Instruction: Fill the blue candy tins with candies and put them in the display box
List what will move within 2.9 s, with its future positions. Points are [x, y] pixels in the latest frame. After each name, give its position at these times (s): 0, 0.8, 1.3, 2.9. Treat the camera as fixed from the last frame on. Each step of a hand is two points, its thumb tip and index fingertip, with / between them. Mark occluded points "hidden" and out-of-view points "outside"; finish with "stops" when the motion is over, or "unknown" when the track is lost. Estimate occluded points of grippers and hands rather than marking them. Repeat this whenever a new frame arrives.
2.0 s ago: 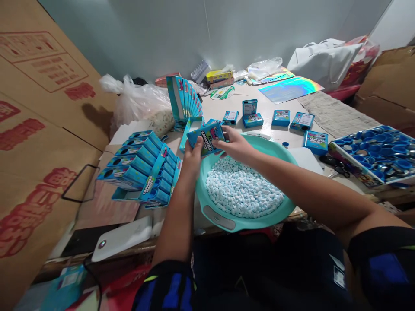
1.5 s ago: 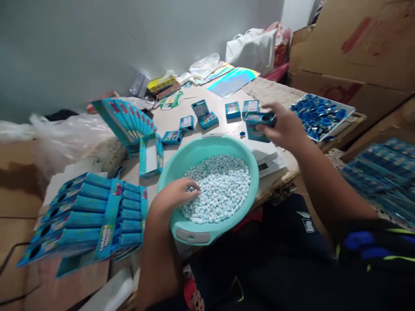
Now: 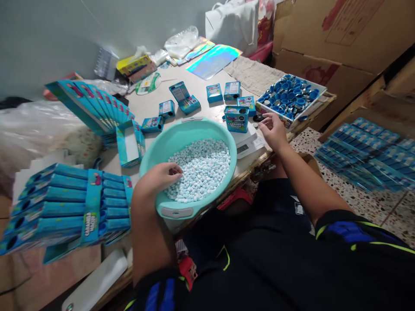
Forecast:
blue candy tin: [237, 119] [230, 106] [206, 127] [240, 120]
left hand: [184, 176]/[182, 177] [175, 161]/[178, 161] [187, 158]/[189, 160] [201, 168]/[196, 171]
right hand: [258, 125]/[261, 118] [227, 119]/[227, 103] [211, 131]/[205, 114] [261, 113]/[259, 112]

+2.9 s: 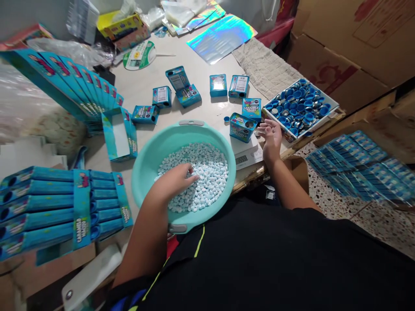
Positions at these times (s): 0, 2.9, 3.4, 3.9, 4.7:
blue candy tin: [243, 128] [56, 252] [51, 255] outside outside
left hand: [197, 177]/[191, 177] [95, 232]/[2, 280] [97, 234]/outside [142, 227]/[125, 216] [16, 269]/[16, 266]

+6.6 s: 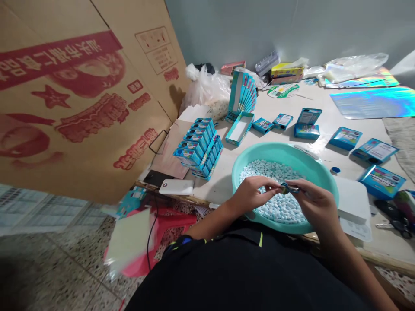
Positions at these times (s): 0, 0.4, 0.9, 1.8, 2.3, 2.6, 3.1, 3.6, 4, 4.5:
left hand: [283, 194]/[282, 189] [296, 202]/[285, 196] [293, 198]/[286, 188] [188, 147]/[180, 143] [187, 148]/[184, 145] [194, 141]/[182, 145] [288, 199]/[289, 194] [188, 132]/[188, 136] [191, 138]/[186, 143] [211, 144]/[213, 141]
right hand: [289, 189]/[284, 185] [290, 192]/[286, 186] [289, 189]/[288, 185] [285, 187]/[283, 183] [286, 189]/[282, 184] [286, 187]/[280, 181] [286, 193]/[283, 191] [289, 184]/[283, 184] [287, 182]/[283, 184] [281, 188]/[279, 187]

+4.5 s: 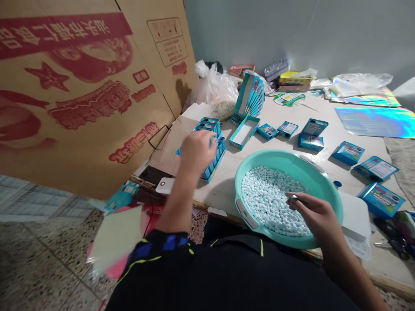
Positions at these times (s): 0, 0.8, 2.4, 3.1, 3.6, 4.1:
handful of blue and silver caps: hidden hidden hidden outside [299, 199] [293, 207]
left hand: [218, 144]/[220, 141] [212, 130]/[217, 127] unknown
right hand: [287, 198]/[284, 196] [281, 208]/[279, 198] outside outside [299, 181]/[300, 197] [290, 188]/[296, 198]

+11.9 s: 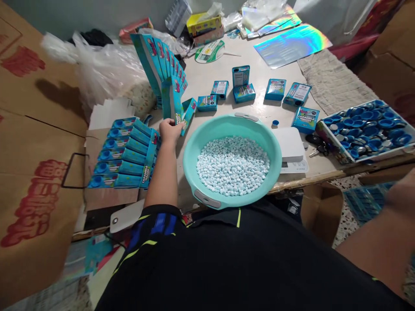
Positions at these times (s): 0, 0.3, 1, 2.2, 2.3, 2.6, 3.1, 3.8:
blue cardboard display tray: [174, 104] [164, 94] [101, 147] [110, 148] [145, 162] [84, 164] [97, 155] [105, 146]
left hand: [183, 124]/[178, 124] [172, 117]/[167, 124] [120, 165]/[115, 166] [147, 181]/[116, 186] [162, 192]/[134, 197] [128, 191]/[99, 202] [123, 178]/[104, 177] [218, 172]/[224, 161]

